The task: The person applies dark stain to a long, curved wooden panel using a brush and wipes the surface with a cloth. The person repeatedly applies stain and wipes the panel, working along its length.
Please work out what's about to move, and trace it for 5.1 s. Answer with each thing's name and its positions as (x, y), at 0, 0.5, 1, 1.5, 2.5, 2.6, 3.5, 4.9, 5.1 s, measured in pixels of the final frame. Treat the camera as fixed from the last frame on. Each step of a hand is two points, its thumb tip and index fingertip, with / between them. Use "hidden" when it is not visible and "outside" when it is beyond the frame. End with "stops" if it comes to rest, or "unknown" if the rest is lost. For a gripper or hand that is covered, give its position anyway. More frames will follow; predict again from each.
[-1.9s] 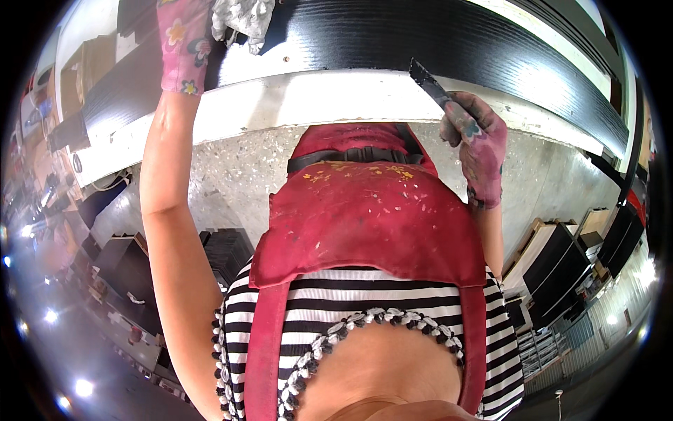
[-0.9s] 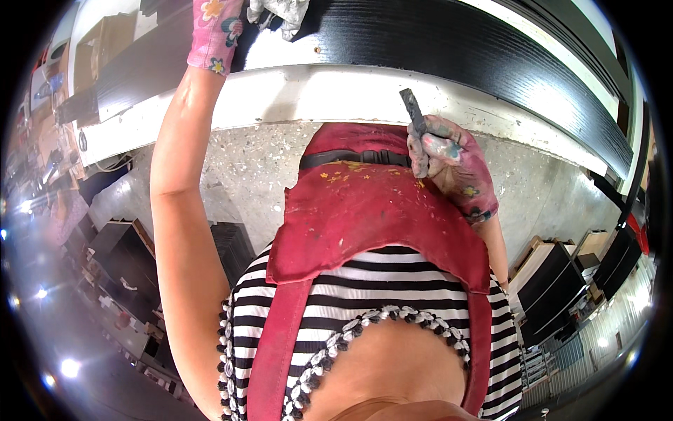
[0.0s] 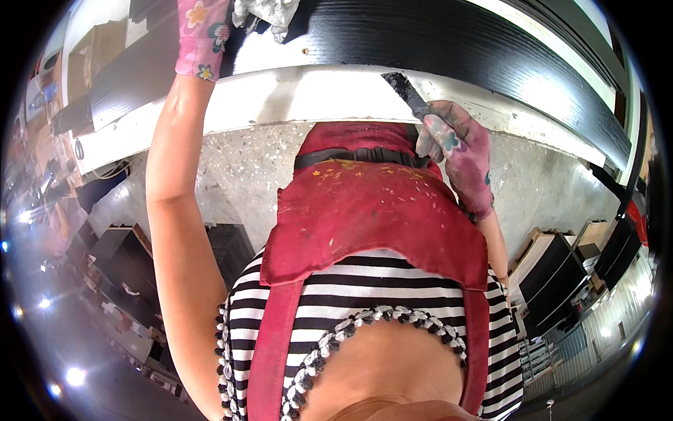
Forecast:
black-stained scraper blade: (407, 94) (420, 93) (428, 88) (413, 85) (413, 92) (435, 90) (561, 19) (551, 16) (550, 35)
stained white rag with sanding block: (265, 16) (264, 12) (264, 17) (267, 18) (263, 13) (266, 14) outside (279, 62) (458, 76)
left hand: outside outside outside outside outside outside (471, 97)/(478, 46) (305, 75)/(239, 20) (478, 126)/(464, 41)
right hand: (431, 116)/(422, 110) (442, 119)/(433, 112) (442, 112)/(432, 105) (428, 108)/(420, 101) (437, 117)/(428, 105) (452, 117)/(441, 103) (561, 47)/(556, 33) (554, 45)/(547, 30) (552, 42)/(541, 28)

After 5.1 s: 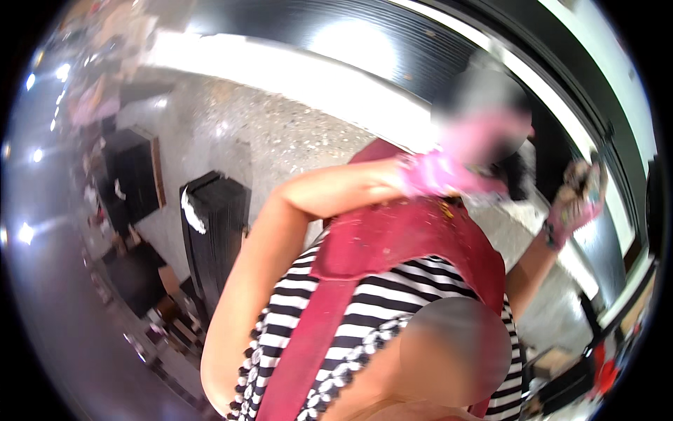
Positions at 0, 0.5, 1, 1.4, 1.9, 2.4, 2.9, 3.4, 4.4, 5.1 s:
long black wood-grain panel: (421, 58) (421, 58) (421, 58) (421, 58) (368, 44) (340, 42) (328, 44) (366, 92) (375, 133) (367, 110)
black-stained scraper blade: (596, 160) (603, 151) (601, 150) (605, 163) (614, 180) (612, 175) (591, 124) (432, 8) (414, 17) (410, 20)
stained white rag with sanding block: (505, 158) (373, 66) (262, 35) (230, 36) (216, 34) (210, 46) (194, 61) (191, 51) (177, 57) (185, 54)
left hand: (502, 204)/(523, 133) (395, 88)/(356, 25) (240, 32)/(218, 17) (203, 33)/(182, 29) (192, 24)/(173, 24) (180, 36)/(170, 33) (166, 50)/(164, 48) (160, 51)/(176, 32) (155, 53)/(164, 43) (162, 52)/(168, 39)
right hand: (595, 166)/(592, 151) (596, 171)/(592, 156) (593, 172)/(589, 170) (597, 180)/(592, 185) (605, 193)/(601, 194) (601, 194)/(597, 191) (588, 139)/(582, 133) (458, 1)/(457, 11) (446, 12)/(441, 18) (433, 13)/(436, 24)

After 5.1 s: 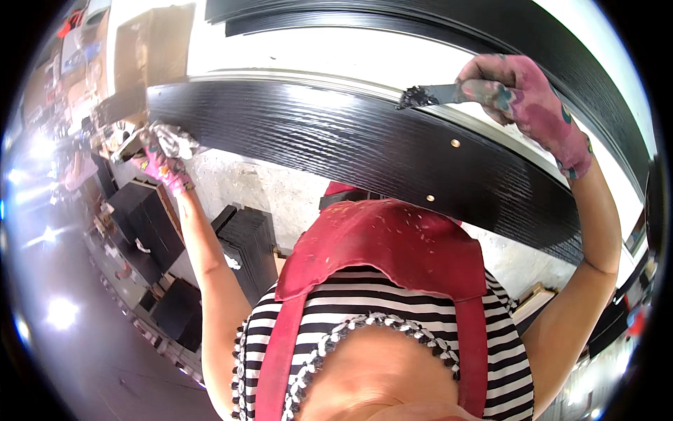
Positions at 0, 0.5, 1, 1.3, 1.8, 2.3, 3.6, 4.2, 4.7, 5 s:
long black wood-grain panel: (379, 145) (365, 143) (360, 136) (360, 134) (349, 129) (335, 124) (337, 111) (381, 145) stops
black-stained scraper blade: (431, 96) (375, 79) (360, 67) (356, 60) (313, 58) (326, 59) (261, 44) (587, 135) (583, 125) (581, 123)
stained white rag with sanding block: (168, 140) (178, 139) (181, 140) (182, 139) (187, 137) (186, 136) (192, 128) (190, 110) (449, 134) (450, 132)
left hand: (143, 148)/(142, 130) (147, 142)/(140, 136) (150, 139)/(142, 138) (152, 140)/(145, 138) (146, 160)/(146, 138) (154, 141)/(140, 139) (159, 132)/(143, 131) (141, 119)/(149, 97) (467, 109)/(472, 27) (466, 113)/(464, 21)
right hand: (462, 90)/(460, 92) (403, 63)/(406, 72) (380, 46)/(385, 56) (378, 43)/(380, 53) (334, 42)/(344, 48) (342, 39)/(349, 47) (273, 23)/(284, 30) (592, 159)/(584, 145) (586, 157)/(583, 136) (584, 153)/(581, 131)

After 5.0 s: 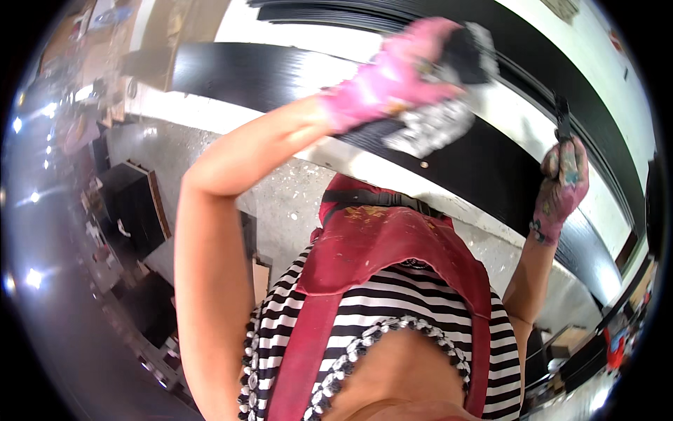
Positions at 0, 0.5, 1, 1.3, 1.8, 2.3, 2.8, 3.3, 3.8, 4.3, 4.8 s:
long black wood-grain panel: (376, 135) (376, 135) (376, 135) (376, 135) (376, 135) (376, 135) (500, 180) (502, 161) (502, 161) (485, 179) (479, 186)
black-stained scraper blade: (563, 119) (563, 115) (561, 112) (563, 111) (565, 112) (567, 109) (609, 219) (604, 212) (602, 213) (577, 182) (560, 175)
stained white rag with sanding block: (444, 112) (494, 140) (309, 57) (476, 135) (284, 44) (469, 126) (451, 127) (563, 211) (474, 116) (309, 83) (301, 87)
left hand: (458, 98)/(460, 23) (498, 126)/(529, 84) (317, 41)/outside (485, 113)/(514, 74) (281, 31)/outside (461, 99)/(487, 50) (457, 90)/(475, 38) (566, 195)/(599, 168) (476, 103)/(481, 40) (317, 73)/(294, 52) (302, 72)/(279, 52)
right hand: (565, 144)/(564, 128) (568, 140)/(564, 126) (567, 142)/(566, 124) (570, 136)/(564, 119) (568, 138)/(562, 124) (571, 136)/(564, 117) (601, 244)/(606, 230) (599, 236)/(602, 222) (598, 236)/(600, 220) (596, 192)/(586, 186) (580, 176)/(569, 174)

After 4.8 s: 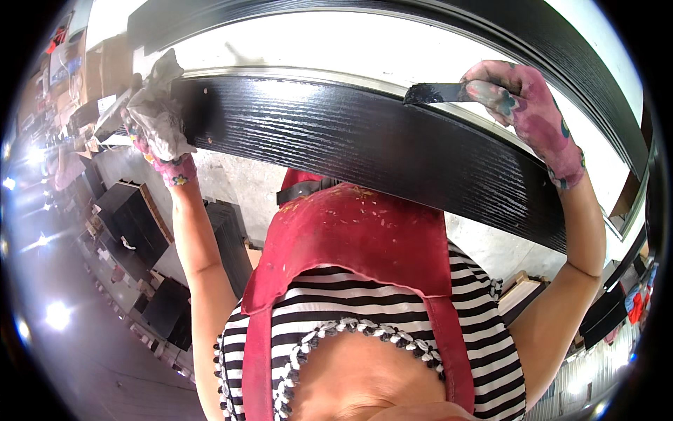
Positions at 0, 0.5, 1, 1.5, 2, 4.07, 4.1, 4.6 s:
black-stained scraper blade: (436, 94) (434, 95) (432, 89) (431, 88) (433, 75) (418, 84) (418, 91) (427, 88)
left hand: (144, 106)/(138, 93) (157, 107)/(133, 99) (165, 106)/(144, 96) (153, 107)/(139, 99) (147, 108)/(141, 98) (170, 110)/(148, 102) (170, 109)/(147, 101) (164, 105)/(133, 100)
right hand: (469, 85)/(462, 89) (467, 83)/(455, 84) (464, 83)/(454, 78) (471, 89)/(456, 78) (478, 75)/(462, 65) (447, 70)/(438, 62) (448, 71)/(439, 63) (452, 61)/(449, 59)

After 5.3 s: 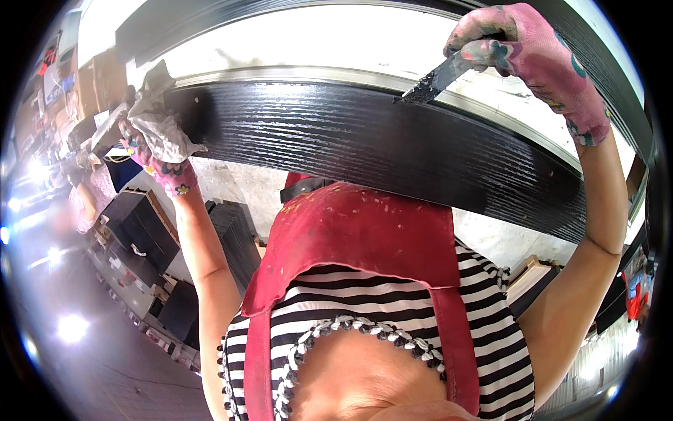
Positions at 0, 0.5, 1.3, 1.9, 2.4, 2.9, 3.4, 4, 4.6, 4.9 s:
long black wood-grain panel: (368, 137) (369, 137) (368, 135) (342, 123) (332, 122) (412, 134) (409, 118) (407, 127) (395, 132) (398, 124)
black-stained scraper blade: (434, 81) (433, 82) (430, 81) (433, 71) (306, 55) (545, 58) (570, 147) (556, 127) (519, 118) (561, 137)
stained white rag with sanding block: (156, 118) (156, 118) (157, 118) (144, 136) (147, 127) (138, 125) (128, 120) (127, 124) (128, 126) (126, 121)
left hand: (150, 120)/(142, 108) (163, 112)/(139, 104) (162, 113)/(138, 107) (140, 124)/(134, 109) (124, 138)/(126, 104) (125, 131)/(122, 105) (119, 127)/(119, 95) (131, 122)/(121, 101) (123, 132)/(117, 109) (144, 127)/(131, 108)
right hand: (490, 66)/(452, 54) (497, 62)/(454, 49) (465, 57)/(452, 47) (454, 38)/(452, 46) (320, 25)/(326, 23) (587, 70)/(574, 57) (598, 158)/(592, 147) (597, 152)/(573, 113) (550, 107)/(536, 94) (591, 137)/(581, 120)

